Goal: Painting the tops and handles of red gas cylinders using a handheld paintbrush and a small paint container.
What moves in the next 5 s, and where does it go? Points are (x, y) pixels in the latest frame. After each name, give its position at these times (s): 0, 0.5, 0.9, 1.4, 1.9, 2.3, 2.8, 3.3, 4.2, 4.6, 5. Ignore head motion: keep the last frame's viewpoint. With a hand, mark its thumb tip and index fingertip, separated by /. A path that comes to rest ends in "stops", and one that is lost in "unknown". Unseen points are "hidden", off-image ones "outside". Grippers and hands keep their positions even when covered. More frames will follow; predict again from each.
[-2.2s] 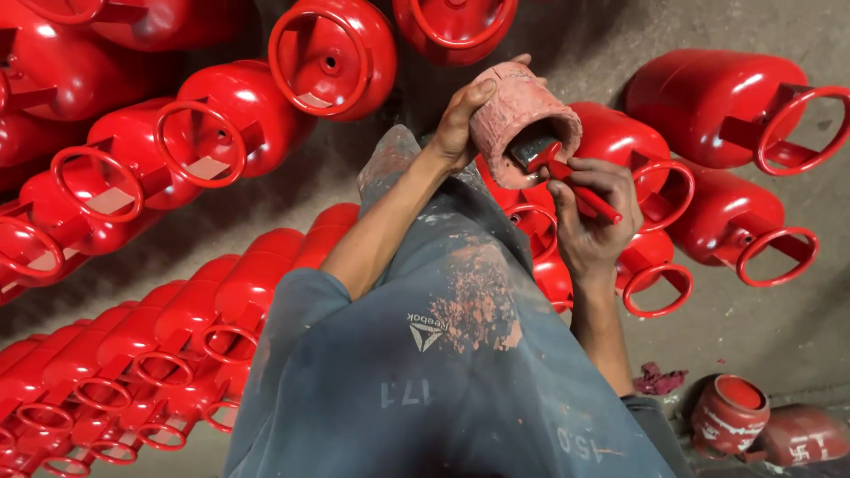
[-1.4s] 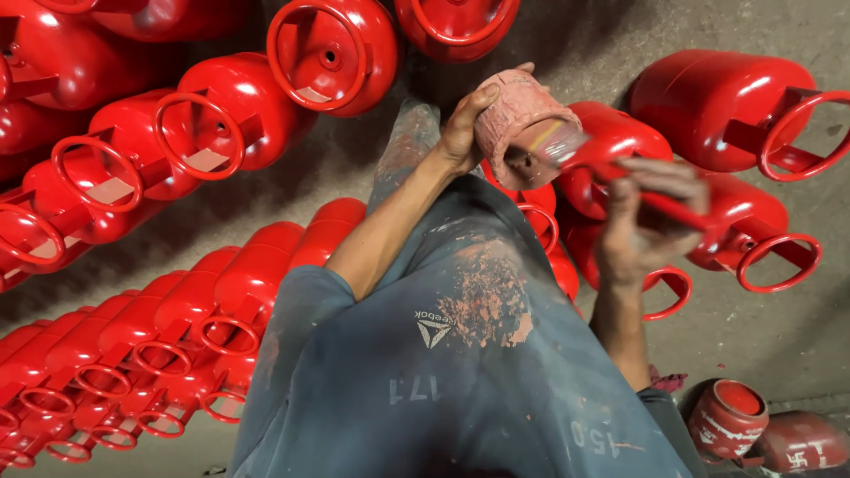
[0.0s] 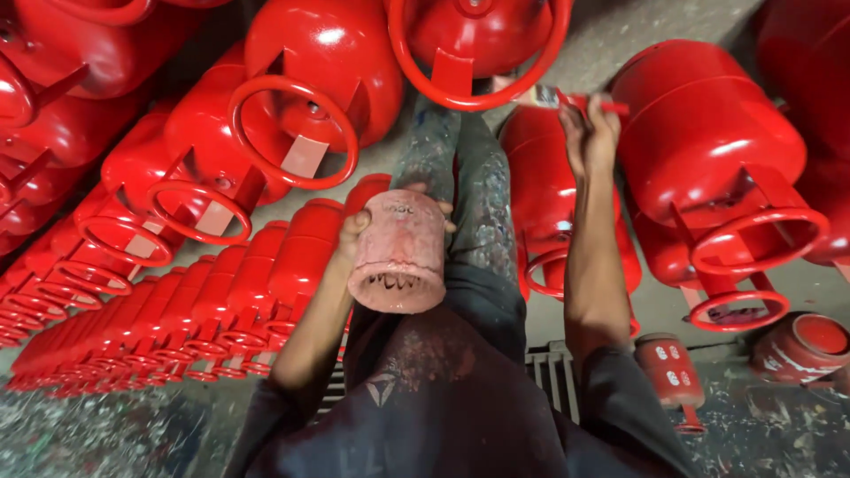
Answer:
small pink paint-covered container: (400, 251) (388, 216) (388, 196) (391, 182) (384, 160) (382, 155) (381, 155) (393, 166) (397, 160) (371, 172) (397, 183)
red-handled paintbrush: (564, 100) (521, 58) (527, 45) (625, 99) (500, 53) (494, 50) (487, 48) (499, 35) (500, 54) (599, 105) (507, 14)
left hand: (362, 216)/(427, 186) (346, 184)/(409, 157) (346, 160)/(409, 140) (354, 144)/(407, 137) (344, 124)/(409, 114) (342, 120)/(408, 104) (341, 123)/(407, 105) (352, 133)/(415, 123) (336, 138)/(399, 119) (326, 144)/(387, 115) (349, 154)/(408, 122)
right hand: (597, 101)/(590, 99) (540, 39)/(543, 31) (546, 26)/(545, 25) (640, 90)/(653, 83) (507, 52)/(509, 39) (493, 50)/(496, 39) (488, 45)/(489, 36) (506, 37)/(507, 25) (503, 49)/(507, 37) (619, 99)/(628, 94) (545, 12)/(535, 19)

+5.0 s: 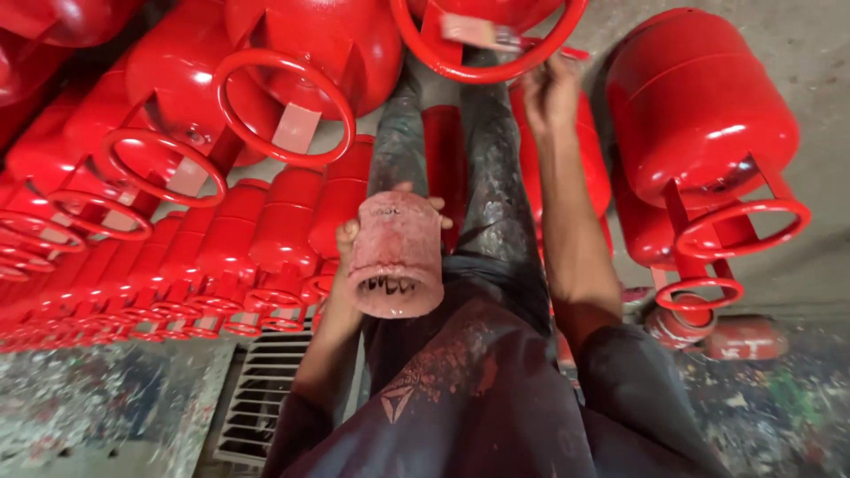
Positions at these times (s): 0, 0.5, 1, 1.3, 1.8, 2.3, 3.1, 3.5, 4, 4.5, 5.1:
small pink paint-covered container: (397, 254) (411, 214) (417, 190) (423, 167) (414, 166) (416, 163) (413, 156) (414, 160) stops
red-handled paintbrush: (514, 41) (492, 21) (557, 41) (654, 89) (545, 67) (539, 49) (540, 39) (548, 58) (542, 56) (558, 49) (670, 134)
left hand: (347, 227)/(408, 185) (363, 190)/(415, 151) (368, 163)/(426, 127) (369, 146)/(432, 115) (370, 135)/(436, 113) (372, 130)/(439, 108) (373, 122)/(441, 102) (372, 127)/(441, 106) (372, 126)/(438, 103) (372, 129)/(439, 105) (380, 125)/(446, 105)
right hand: (555, 45)/(544, 50) (521, 2)/(521, 0) (582, 26)/(585, 18) (668, 87)/(688, 85) (550, 73)/(556, 59) (539, 50)/(548, 41) (548, 45)/(551, 33) (553, 61)/(557, 47) (548, 59)/(549, 46) (562, 53)/(566, 43) (697, 129)/(708, 127)

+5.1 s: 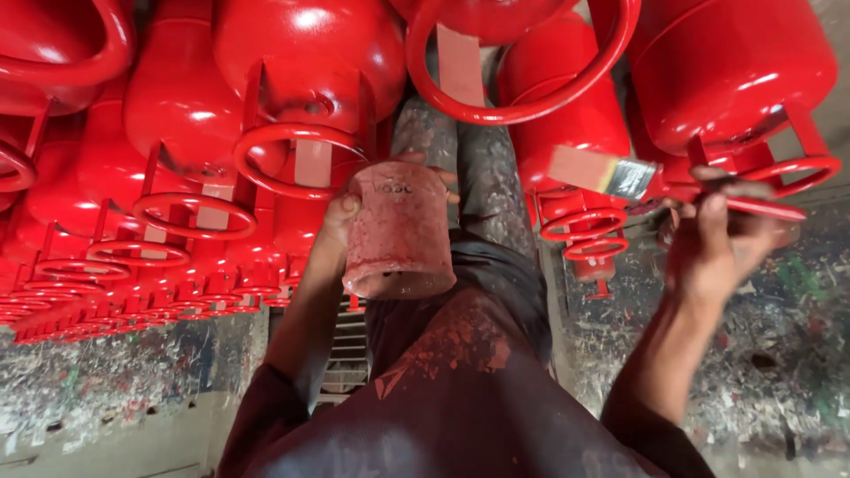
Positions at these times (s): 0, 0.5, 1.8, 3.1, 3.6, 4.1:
small pink paint-covered container: (398, 230) (408, 234) (411, 241) (462, 420) outside outside
red-handled paintbrush: (671, 187) (533, 41) (574, 38) outside outside outside
left hand: (351, 203)/(424, 153) (358, 209)/(428, 161) (363, 218)/(432, 170) (401, 431)/(459, 382) outside/(499, 447) outside/(484, 450)
right hand: (701, 189)/(712, 184) (585, 29)/(578, 32) (611, 29)/(613, 25) outside outside outside

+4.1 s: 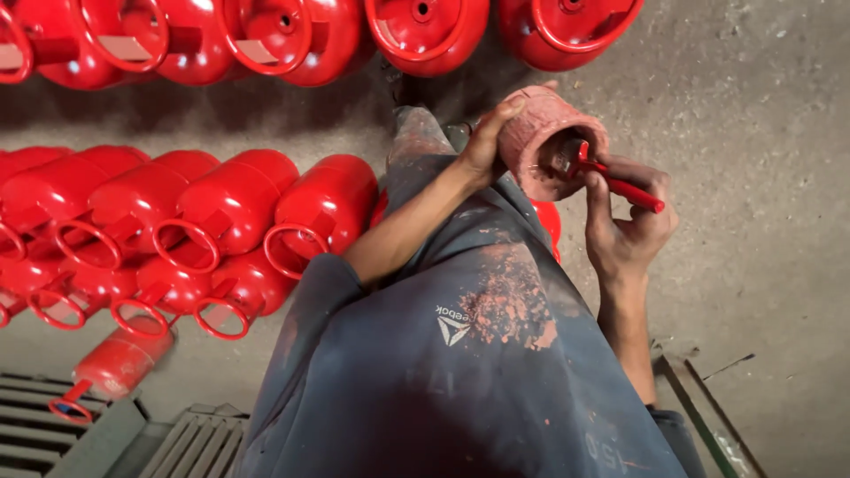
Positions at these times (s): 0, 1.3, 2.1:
small pink paint-covered container: (551, 142) (547, 121) (567, 78)
red-handled paintbrush: (598, 171) (628, 177) (687, 182)
left hand: (518, 100)/(553, 87) (531, 65)/(569, 66) (553, 18)/(592, 27)
right hand: (591, 171)/(608, 168) (649, 189)/(671, 198) (732, 192)/(728, 192)

